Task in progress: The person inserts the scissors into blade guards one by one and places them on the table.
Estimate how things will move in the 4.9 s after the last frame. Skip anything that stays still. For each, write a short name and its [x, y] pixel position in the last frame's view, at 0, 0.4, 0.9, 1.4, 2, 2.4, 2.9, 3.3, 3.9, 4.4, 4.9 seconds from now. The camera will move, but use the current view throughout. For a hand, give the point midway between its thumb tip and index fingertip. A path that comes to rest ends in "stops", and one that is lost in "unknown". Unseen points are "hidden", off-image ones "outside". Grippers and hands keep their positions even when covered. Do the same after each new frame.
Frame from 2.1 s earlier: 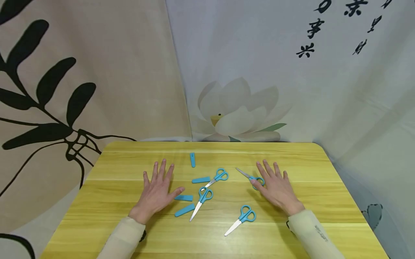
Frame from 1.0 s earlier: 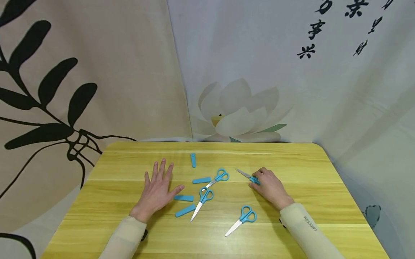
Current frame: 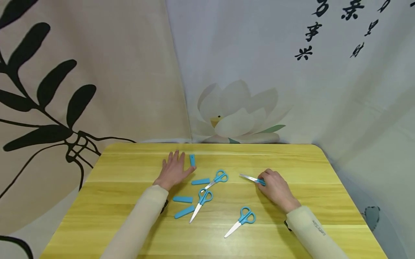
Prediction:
blue-handled scissors: [256, 181] [259, 181] [259, 180] [259, 180] [257, 180] [256, 178] [254, 178] [252, 178] [247, 179] [242, 181] [235, 184]
blue blade guard: [193, 161] [192, 161] [196, 162] [202, 165] [202, 167] [201, 165] [199, 167] [199, 170] [202, 175] [203, 178] [204, 180]
left hand: [186, 160] [189, 163] [195, 162] [199, 165] [198, 166] [196, 165] [195, 166] [196, 170] [199, 175] [200, 178] [200, 181]
right hand: [254, 182] [258, 183] [258, 183] [258, 182] [255, 181] [254, 179] [252, 180] [250, 180] [244, 181] [239, 183] [233, 186]

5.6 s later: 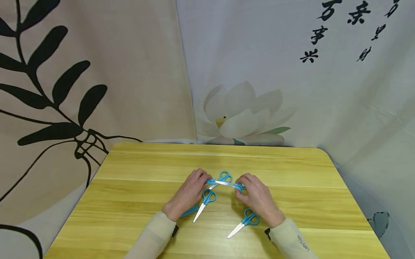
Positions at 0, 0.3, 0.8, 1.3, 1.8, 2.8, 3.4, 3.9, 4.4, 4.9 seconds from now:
blue-handled scissors: [235, 186] [233, 186] [229, 181] [224, 176] [222, 176] [225, 186] stops
blue blade guard: [209, 181] [209, 182] [205, 169] [204, 172] [205, 172] [212, 184] stops
left hand: [206, 181] [206, 182] [201, 170] [201, 172] [201, 172] [208, 185] stops

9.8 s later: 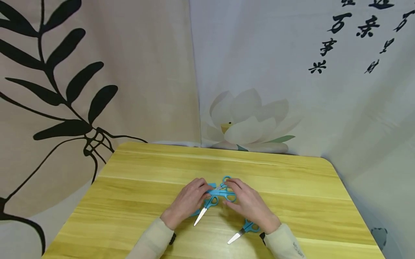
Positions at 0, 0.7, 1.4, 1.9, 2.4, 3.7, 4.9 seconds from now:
blue-handled scissors: [222, 194] [193, 187] [180, 182] stops
blue blade guard: [213, 193] [183, 186] [171, 180] stops
blue-handled scissors: [221, 187] [221, 187] [221, 187] [221, 187] [221, 187] [221, 187] [236, 186]
left hand: [207, 193] [179, 187] [168, 181] [166, 181] [167, 179] [164, 188] [187, 182]
right hand: [220, 193] [240, 188] [247, 190] [247, 190] [247, 190] [219, 188] [233, 187]

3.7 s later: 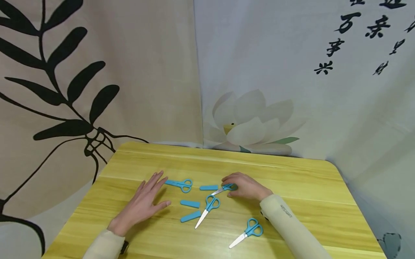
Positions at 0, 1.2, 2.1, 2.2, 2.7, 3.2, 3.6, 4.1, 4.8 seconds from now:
blue-handled scissors: [223, 189] [239, 189] [252, 196] [253, 196] [253, 198] [252, 199] [252, 198] [249, 197] [248, 195]
left hand: [165, 189] [189, 184] [213, 179] [214, 180] [210, 186] [210, 190] [211, 187] [211, 189] [213, 192]
right hand: [221, 190] [236, 190] [250, 196] [250, 197] [250, 198] [249, 199] [249, 198] [246, 198] [245, 196]

